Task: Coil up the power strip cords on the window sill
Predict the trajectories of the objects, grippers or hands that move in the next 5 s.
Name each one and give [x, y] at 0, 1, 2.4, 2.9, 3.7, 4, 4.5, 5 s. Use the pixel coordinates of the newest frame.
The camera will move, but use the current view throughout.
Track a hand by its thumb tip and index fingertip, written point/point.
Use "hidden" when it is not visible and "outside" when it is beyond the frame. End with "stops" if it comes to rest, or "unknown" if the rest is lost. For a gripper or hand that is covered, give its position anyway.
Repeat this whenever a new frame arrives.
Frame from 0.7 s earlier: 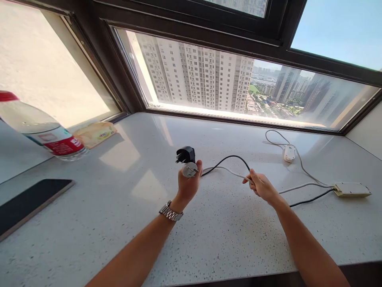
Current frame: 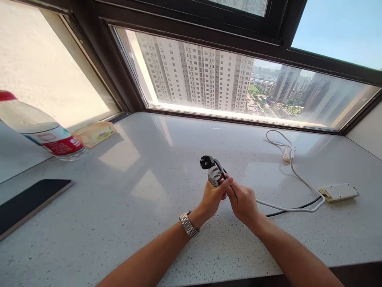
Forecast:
large cream power strip with black cord: [339, 192] [318, 199] [300, 223] [322, 242] [326, 245] stops
left hand: [233, 178]/[226, 184] [219, 167]/[219, 178] [192, 160]/[185, 181] [210, 168]/[201, 185] [210, 164]/[216, 171] [194, 159]/[198, 162] [214, 177]/[211, 160] [215, 184]/[222, 174]
right hand: [226, 187]/[225, 193] [219, 197]/[225, 206] [238, 178]/[241, 174] [213, 203]/[218, 195] [223, 187]/[232, 194] [217, 194]/[229, 196] [216, 199]/[230, 196] [218, 196]/[228, 192]

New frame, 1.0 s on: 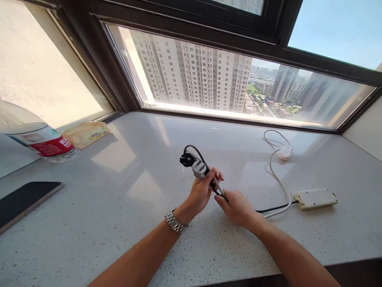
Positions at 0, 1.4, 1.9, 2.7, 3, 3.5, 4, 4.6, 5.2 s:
large cream power strip with black cord: [315, 199] [297, 222] [319, 242] [323, 244] [323, 244] [325, 245] [324, 242] [317, 235] [312, 227]
left hand: [216, 168]/[215, 178] [188, 161]/[180, 182] [207, 168]/[197, 186] [207, 164]/[213, 172] [191, 159]/[195, 163] [211, 178]/[207, 160] [212, 184]/[219, 174] [211, 200]/[210, 197] [249, 229]/[250, 217]
right hand: [216, 198]/[222, 206] [236, 178]/[238, 174] [210, 204]/[215, 196] [220, 188]/[230, 194] [214, 194]/[226, 196] [213, 200]/[228, 196] [215, 197]/[226, 192] [229, 186]/[231, 188] [236, 182]/[233, 182]

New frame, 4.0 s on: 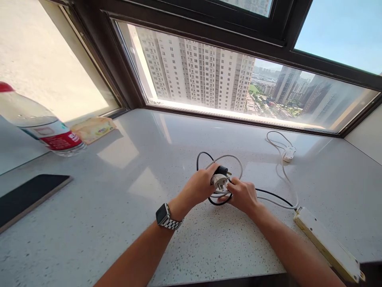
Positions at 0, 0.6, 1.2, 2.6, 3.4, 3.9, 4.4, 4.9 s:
large cream power strip with black cord: [327, 243] [320, 236] [315, 227] [308, 212] [308, 213] [314, 217] [319, 221] [313, 178]
left hand: [216, 183]/[223, 173] [214, 198]/[214, 196] [255, 228]/[254, 216] [228, 173]/[219, 183] [240, 186]/[233, 169] [198, 145]/[191, 142] [169, 141]/[161, 142] [166, 148]/[159, 150]
right hand: [218, 196]/[228, 192] [233, 185]/[234, 187] [239, 182]/[236, 181] [229, 182]/[232, 182] [229, 188]/[234, 181] [230, 191]/[238, 185] [241, 192]/[250, 187] [271, 169]/[275, 172]

